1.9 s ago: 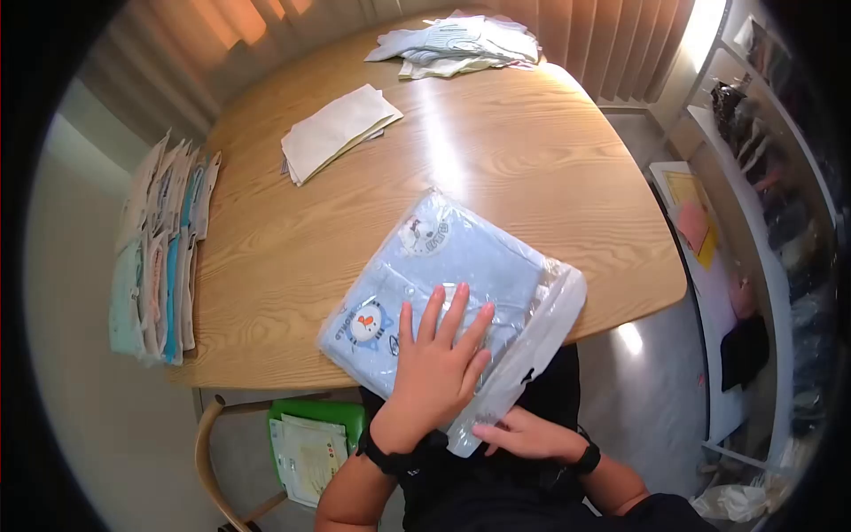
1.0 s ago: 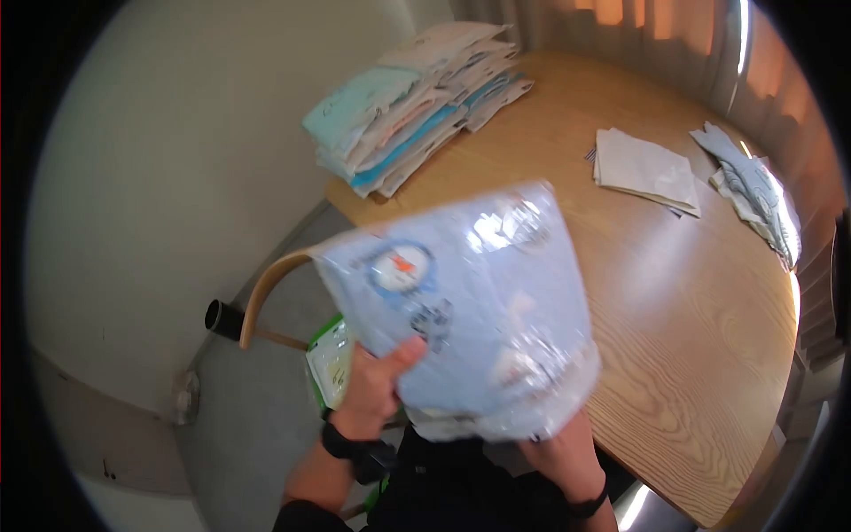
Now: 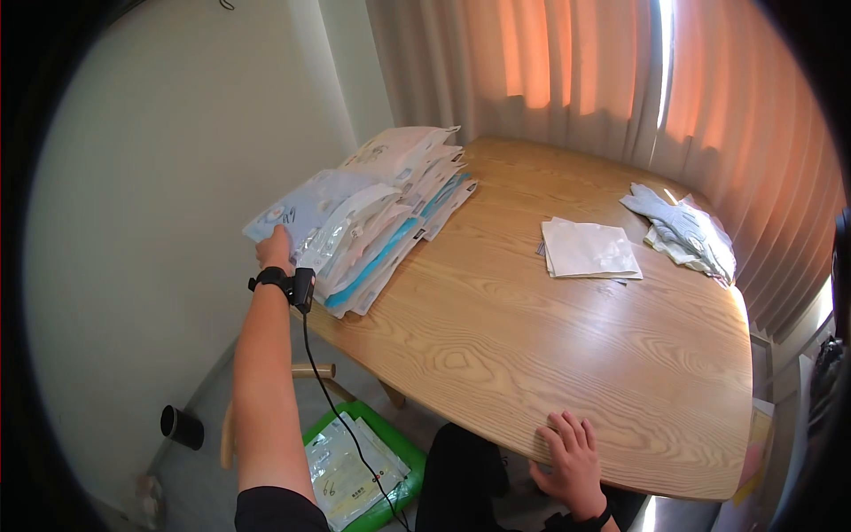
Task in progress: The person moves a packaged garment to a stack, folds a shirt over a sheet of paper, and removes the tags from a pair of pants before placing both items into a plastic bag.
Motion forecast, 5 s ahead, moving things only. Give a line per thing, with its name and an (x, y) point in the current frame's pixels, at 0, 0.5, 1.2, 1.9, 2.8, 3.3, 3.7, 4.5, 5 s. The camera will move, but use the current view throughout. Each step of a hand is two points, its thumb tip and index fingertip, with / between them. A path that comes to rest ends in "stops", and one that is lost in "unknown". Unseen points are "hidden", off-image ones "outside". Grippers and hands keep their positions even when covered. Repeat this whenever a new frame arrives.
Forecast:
pale blue ribbed baby shirt: (689, 226) (689, 226) (689, 226) (689, 226) (689, 226) (689, 226) (694, 229) (715, 292) (700, 473)
left hand: (281, 226)/(277, 242) (319, 248)/(295, 205) (514, 313)/(530, 233) (600, 395)/(585, 401) (641, 353)/(626, 354) (645, 353)/(629, 353) (646, 355)/(630, 354) (640, 352)/(630, 352) (644, 423)/(648, 416)
right hand: (536, 462)/(544, 431) (544, 461)/(549, 430) (549, 458)/(557, 423) (631, 404)/(650, 372) (676, 308)/(681, 299) (688, 267)/(700, 260) (699, 264)/(707, 253) (728, 324)/(749, 310) (736, 498)/(760, 502)

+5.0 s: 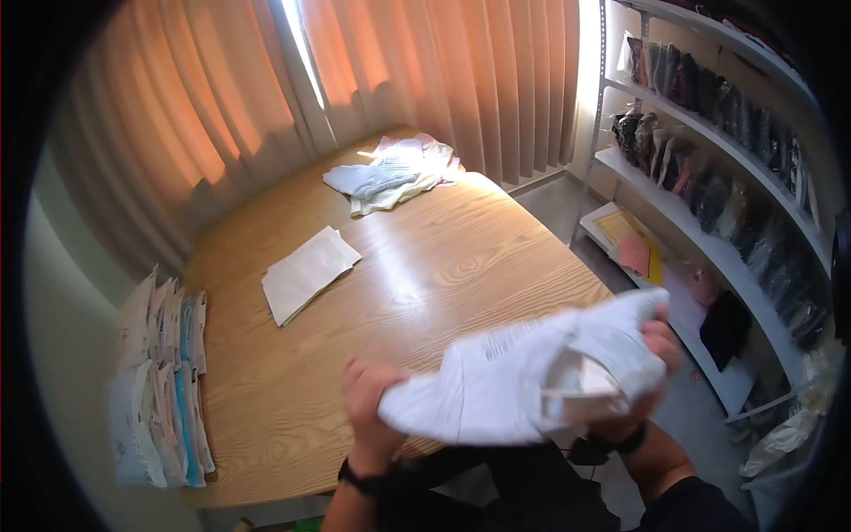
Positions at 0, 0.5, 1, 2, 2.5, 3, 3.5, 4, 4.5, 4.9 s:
pale blue ribbed baby shirt: (519, 376) (440, 376) (435, 363) (381, 376) stops
white sheet of paper: (308, 271) (308, 271) (308, 271) (308, 271) (310, 266) (392, 298) (380, 334) (378, 332) (374, 332) (372, 328)
left hand: (410, 390)/(405, 383) (338, 397)/(320, 366) (400, 336)/(384, 322) (335, 295)/(329, 284) (332, 291)/(324, 278) (408, 319)/(414, 310) (443, 363)/(444, 333) (445, 362)/(444, 333) (442, 364)/(435, 333) (440, 367)/(434, 331)
right hand: (582, 371)/(625, 350) (493, 312)/(482, 286) (444, 293)/(440, 292) (429, 265)/(423, 267) (430, 263)/(425, 266) (429, 261)/(423, 254) (421, 285)/(421, 289) (424, 286)/(419, 285) stops

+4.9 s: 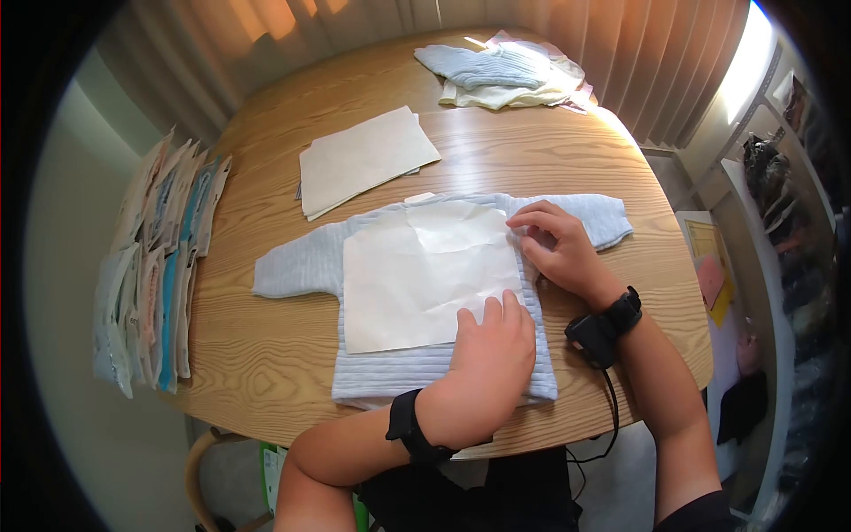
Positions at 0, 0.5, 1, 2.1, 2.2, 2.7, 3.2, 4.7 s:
right hand: (527, 243)/(514, 229) (529, 243)/(519, 231) (557, 214)/(578, 184) (547, 218)/(553, 183) (543, 221)/(552, 186) (532, 213)/(550, 183) (564, 199)/(559, 184) (519, 244)/(511, 218)

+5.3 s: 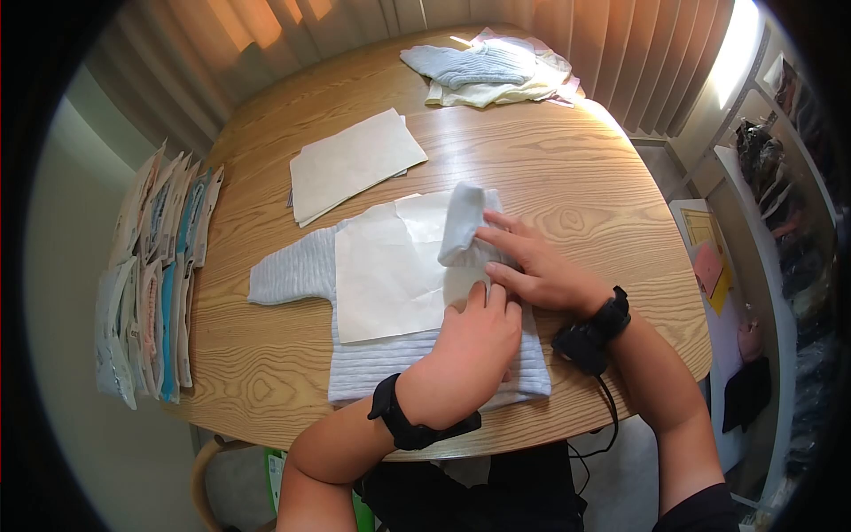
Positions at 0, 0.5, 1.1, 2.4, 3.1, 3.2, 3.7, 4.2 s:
pale blue ribbed baby shirt: (406, 354) (405, 353) (405, 352) (495, 318) (492, 321) (493, 322) (491, 333) (490, 330)
white sheet of paper: (412, 270) (412, 270) (412, 270) (484, 267) (483, 282) (483, 283) (484, 293) (483, 282)
left hand: (495, 367)/(503, 307) (496, 368)/(501, 309) (496, 368)/(504, 300) (343, 258)/(322, 230) (399, 208)/(382, 173) (415, 229)/(399, 183) (418, 225)/(408, 214) (405, 210)/(397, 210)
right hand: (494, 272)/(476, 231) (491, 270)/(470, 242) (495, 255)/(494, 208) (547, 208)/(541, 194) (546, 208)/(539, 195) (546, 210)/(538, 194) (544, 213)/(533, 197) (541, 215)/(531, 195)

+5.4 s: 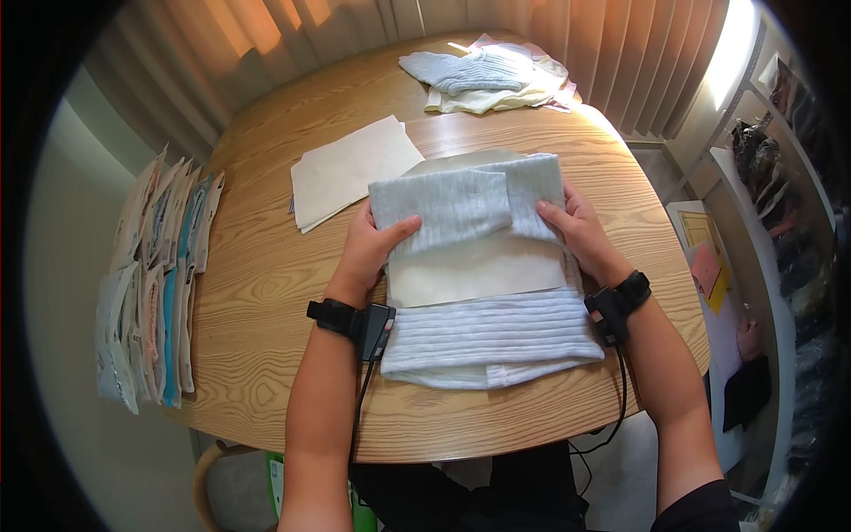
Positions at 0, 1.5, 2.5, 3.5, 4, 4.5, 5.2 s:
pale blue ribbed baby shirt: (481, 314) (487, 336) (486, 343) (488, 264) (465, 239) stops
white sheet of paper: (476, 269) (486, 298) (486, 306) (466, 239) (422, 264) stops
left hand: (419, 220)/(408, 199) (433, 229)/(426, 203) (437, 235)/(429, 211) (389, 204)/(380, 192) (395, 206)/(387, 196) stops
right hand: (539, 202)/(532, 180) (547, 202)/(532, 180) (556, 190)/(543, 190) (561, 225)/(541, 235) (581, 238)/(501, 212) (544, 242)/(521, 243) (543, 272)/(512, 281)

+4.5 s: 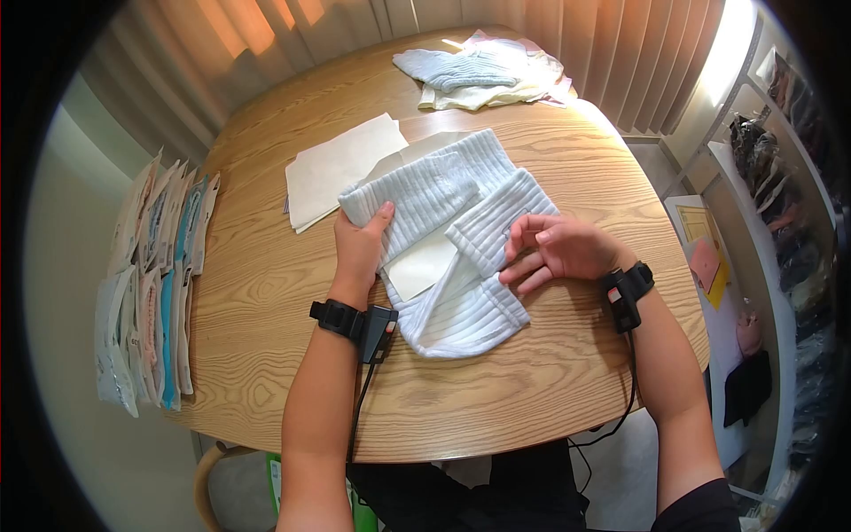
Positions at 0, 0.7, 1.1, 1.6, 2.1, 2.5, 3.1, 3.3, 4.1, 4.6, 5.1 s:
pale blue ribbed baby shirt: (463, 237) (462, 235) (453, 225) (454, 218) (462, 198) (466, 195) (455, 192) (459, 202) (477, 221) (488, 245) (493, 267)
white sheet of paper: (422, 263) (422, 262) (414, 262) (421, 150) (428, 136) (431, 130) (427, 117) (440, 122) (458, 145) (466, 167) (481, 187)
left hand: (390, 204)/(381, 195) (387, 204)/(380, 194) (390, 203)/(381, 194) (392, 204)/(385, 193) (416, 216)/(402, 188) (441, 245)/(412, 184) (398, 229)/(390, 193) (395, 235)/(394, 198) (418, 220)/(384, 174) (403, 211)/(394, 187) (406, 219)/(403, 203)
right hand: (539, 238)/(515, 240) (538, 269)/(507, 279) (540, 316)/(475, 288) (521, 299)/(460, 241) (524, 243)/(491, 200) (529, 229)/(502, 195) (532, 208)/(555, 158) (528, 213)/(551, 158) (542, 195)/(549, 159) (549, 190)/(549, 163) (551, 202)/(545, 186)

